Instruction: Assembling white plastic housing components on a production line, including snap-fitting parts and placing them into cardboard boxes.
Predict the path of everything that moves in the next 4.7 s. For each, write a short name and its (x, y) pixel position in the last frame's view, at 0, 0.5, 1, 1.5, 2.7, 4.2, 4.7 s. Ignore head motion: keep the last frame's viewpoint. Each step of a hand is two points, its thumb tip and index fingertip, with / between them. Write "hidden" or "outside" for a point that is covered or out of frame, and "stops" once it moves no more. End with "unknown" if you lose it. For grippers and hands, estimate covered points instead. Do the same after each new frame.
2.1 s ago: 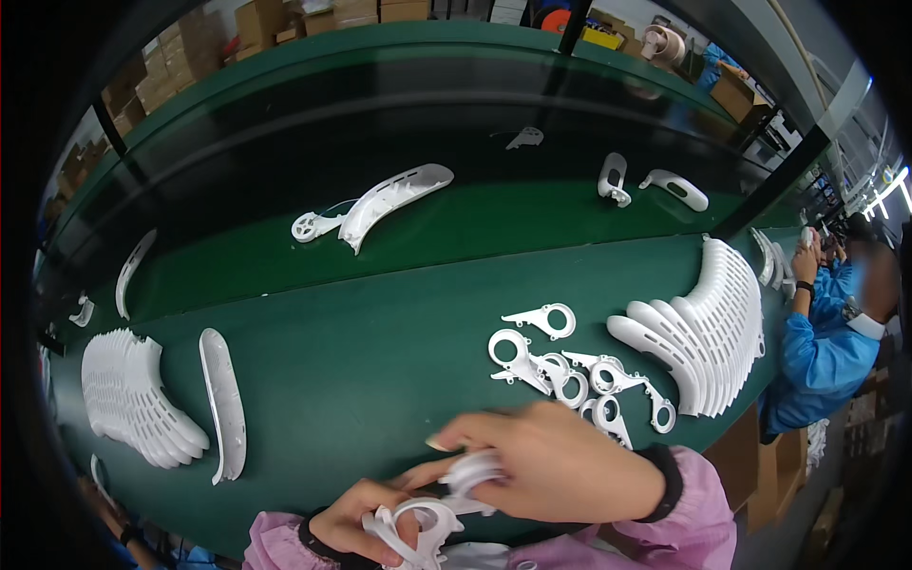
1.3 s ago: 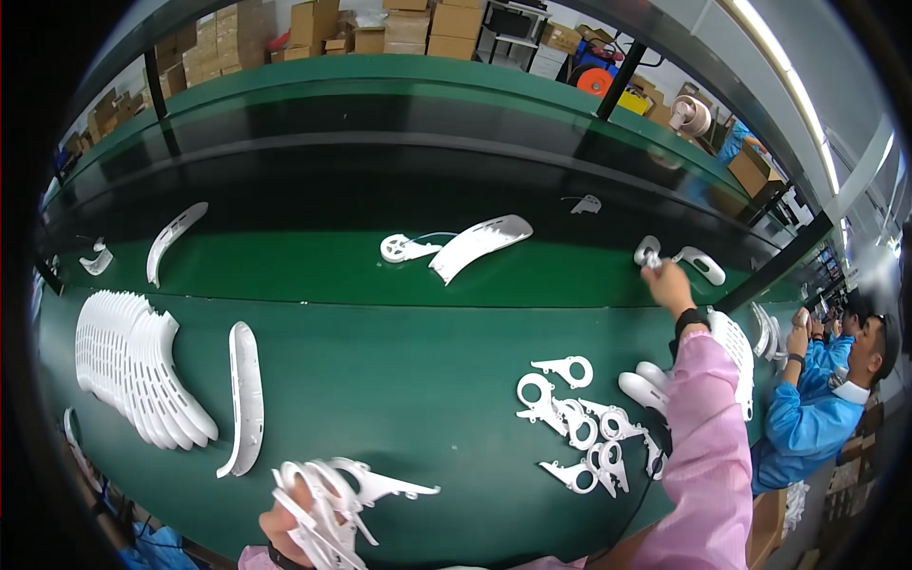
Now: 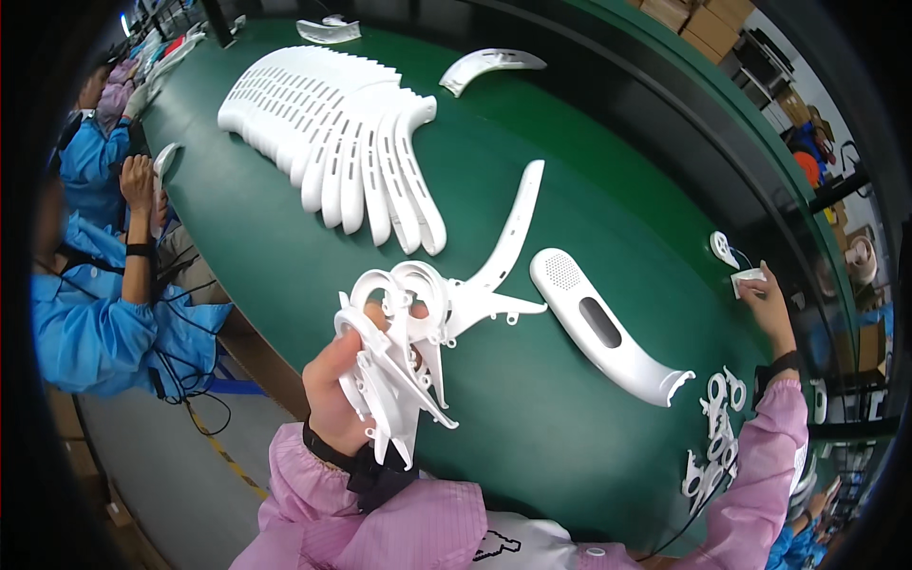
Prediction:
bunch of white ring brackets: (402, 356) (163, 371) (268, 358) hidden hidden hidden hidden
white curved shell with grille: (748, 282) (762, 294) (686, 366) (714, 390) (634, 481) (580, 524) (568, 524)
white ring bracket: (688, 471) (688, 471) (688, 471) (688, 471) (687, 505) (650, 515) (647, 520)
left hand: (324, 323)/(379, 301) (138, 390)/(143, 353) (242, 359)/(256, 343) (218, 277)/(221, 266) (605, 455)/(625, 445) (609, 538)/(649, 500) (616, 534)/(654, 497)
right hand: (742, 287)/(754, 264) (767, 307)/(770, 296) (692, 429)/(691, 426) (723, 506)/(731, 489) (675, 530)/(684, 514) (655, 549)/(671, 520) (654, 549)/(663, 535)

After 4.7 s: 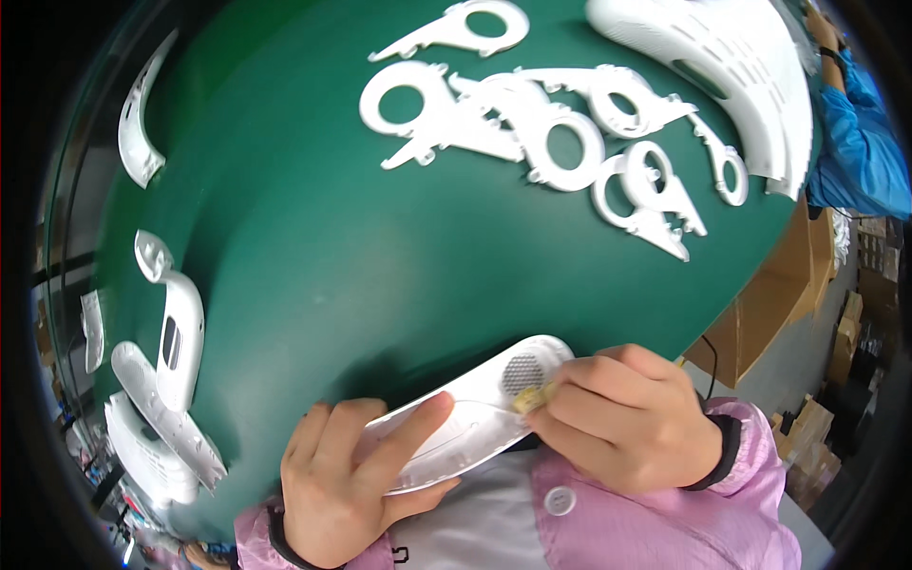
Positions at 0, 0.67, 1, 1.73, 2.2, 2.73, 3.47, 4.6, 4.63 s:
white curved shell with grille: (138, 114) (138, 114) (175, 86) (294, 344) (383, 339) (375, 342) (394, 343) stops
white ring bracket: (658, 185) (658, 185) (658, 185) (668, 174) (710, 172) (618, 208) (243, 396) (481, 350) (481, 348)
white ring bracket: (630, 204) (630, 204) (630, 204) (630, 204) (694, 162) (617, 211) (379, 457) (491, 437) (491, 436)
right hand: (562, 432)/(548, 411) (670, 231)/(677, 146) (670, 227)/(681, 137) (671, 215)/(688, 194) (703, 194)/(710, 152) (621, 282)/(597, 241) (592, 397)/(555, 332) (647, 171)/(654, 102) (649, 174)/(654, 109)

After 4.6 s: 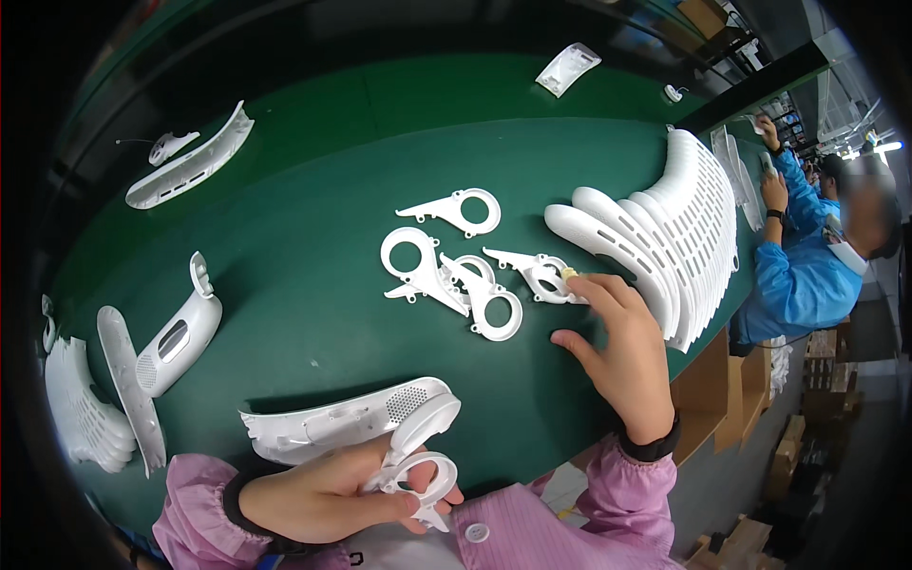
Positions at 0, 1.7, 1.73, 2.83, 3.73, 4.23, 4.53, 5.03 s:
white ring bracket: (459, 211) (459, 211) (459, 211) (459, 211) (459, 211) (290, 296) (256, 342) (275, 281)
white ring bracket: (418, 264) (418, 264) (418, 264) (360, 294) (371, 191) (289, 288) (253, 334) (266, 289)
white ring bracket: (490, 305) (490, 305) (490, 305) (339, 324) (314, 352) (314, 352) (288, 384) (306, 264)
white ring bracket: (423, 427) (220, 352) (208, 353) (103, 421) (97, 410) (87, 418) hidden (189, 567)
white ring bracket: (420, 487) (292, 468) (295, 469) (195, 517) (162, 497) (137, 500) hidden (205, 564)
white ring bracket: (553, 281) (292, 385) (295, 399) (164, 428) (145, 418) (130, 426) hidden (192, 561)
left hand: (418, 501)/(446, 472) (278, 451)/(331, 375) (273, 451)/(320, 382) (140, 477)/(142, 458) (127, 466)/(126, 445) (116, 470)/(119, 450) unknown
right hand: (565, 332)/(577, 286) (362, 490)/(329, 438) (361, 503)/(326, 452) (375, 336)/(326, 279) (371, 251)/(314, 207) (284, 331)/(247, 290) (238, 405)/(208, 331) (235, 327)/(220, 288)

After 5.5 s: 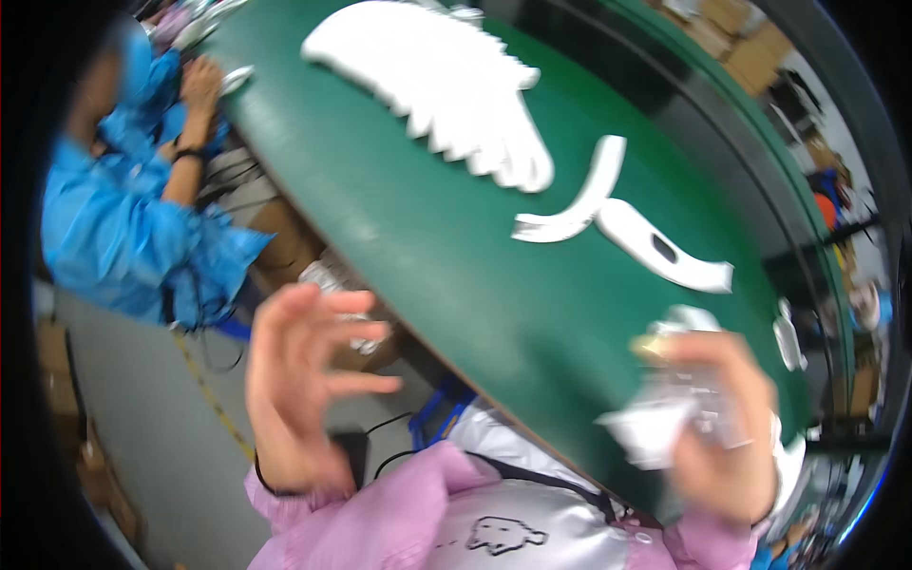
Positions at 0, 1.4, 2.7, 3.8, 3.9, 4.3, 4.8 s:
white slotted shell with hooked end: (787, 339) (787, 339) (768, 348) (757, 422) stops
white ring bracket: (691, 392) (325, 239) hidden hidden hidden hidden hidden
white ring bracket: (691, 392) (486, 250) hidden hidden hidden hidden hidden
white ring bracket: (691, 399) (390, 242) hidden hidden hidden hidden hidden
left hand: (357, 436)/(321, 274) (370, 239)/(419, 233) (262, 261)/(271, 262) (641, 526)/(663, 504) (638, 524)/(668, 501) (654, 494)/(679, 473) (656, 463)/(675, 466)
right hand: (668, 419)/(656, 356) (572, 258)/(590, 167) (769, 408)/(782, 380) (595, 519)/(601, 525) (586, 499)/(595, 509) (556, 495)/(556, 523) (575, 481)/(558, 499)

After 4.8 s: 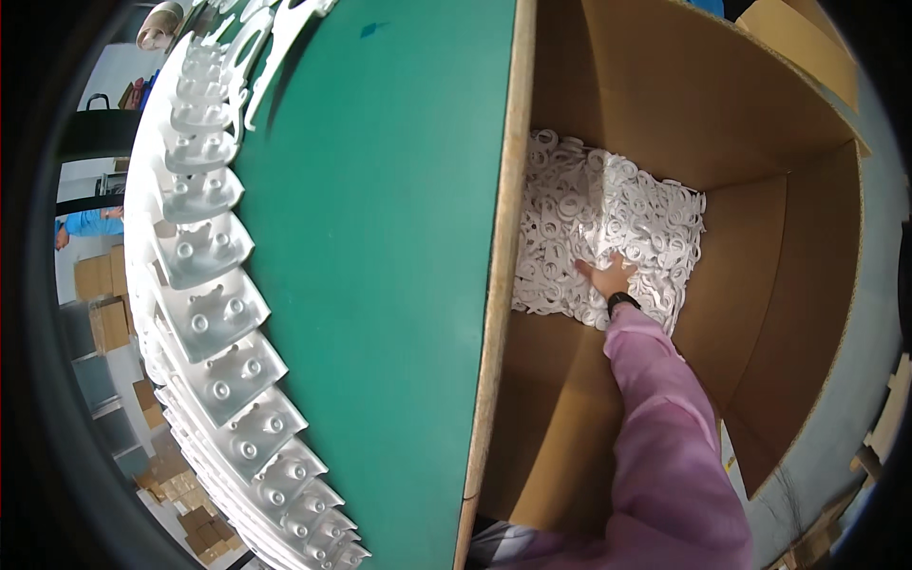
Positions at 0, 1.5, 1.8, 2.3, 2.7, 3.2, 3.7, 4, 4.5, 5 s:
white curved shell with grille: outside outside outside (284, 483) (379, 561) (427, 569) outside outside outside outside
handful of white ring brackets: (616, 256) (669, 226) (678, 218) (820, 60) outside outside outside stops
left hand: outside outside/(445, 540) outside (266, 547)/(259, 535) outside outside outside outside outside outside
right hand: (577, 266)/(616, 253) (616, 260)/(608, 231) (674, 181)/(661, 146) unknown

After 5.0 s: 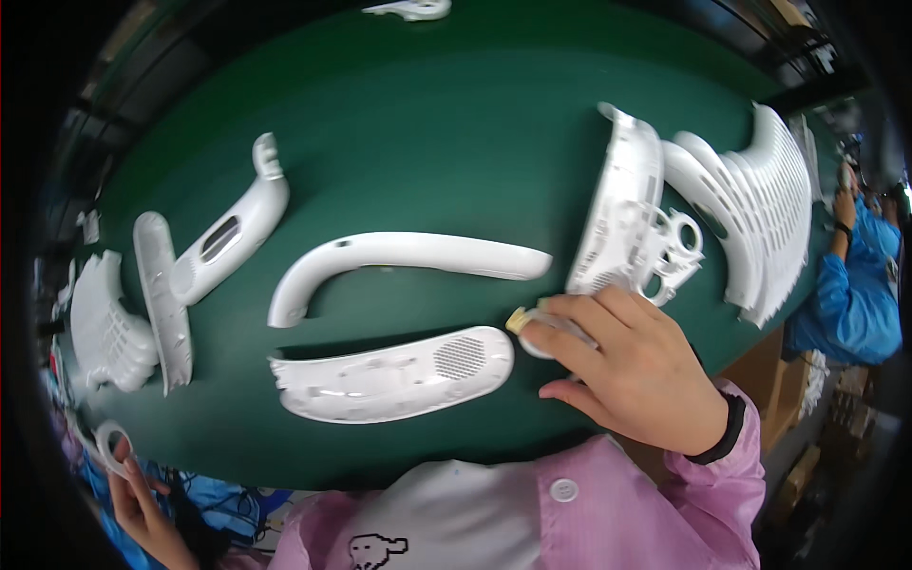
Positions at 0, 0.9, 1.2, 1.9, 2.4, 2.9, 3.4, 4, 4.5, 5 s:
white curved shell with grille: (392, 379) (392, 379) (392, 379) (425, 386) (427, 388) (419, 394) (421, 396) (405, 388) outside outside
white ring bracket: (549, 333) (384, 502) (416, 464) (452, 381) (444, 380) (453, 377) (458, 380) (443, 375) hidden hidden
white ring bracket: hidden hidden hidden hidden hidden hidden hidden hidden (670, 263) (719, 316)
left hand: (136, 468)/(140, 456) (433, 550)/(396, 469) (419, 500)/(436, 445) (417, 443)/(412, 351) (428, 461)/(416, 371) (416, 459)/(405, 376) (416, 455)/(401, 375) (397, 449)/(370, 370) outside (456, 396)/(494, 275)
right hand: (573, 393)/(534, 333) (417, 531)/(326, 522) (488, 493)/(469, 490) (508, 405)/(499, 371) (500, 415)/(493, 368) (472, 444)/(470, 383) (501, 430)/(487, 401) (537, 422)/(532, 399) (671, 303)/(667, 275) (746, 300)/(755, 306)

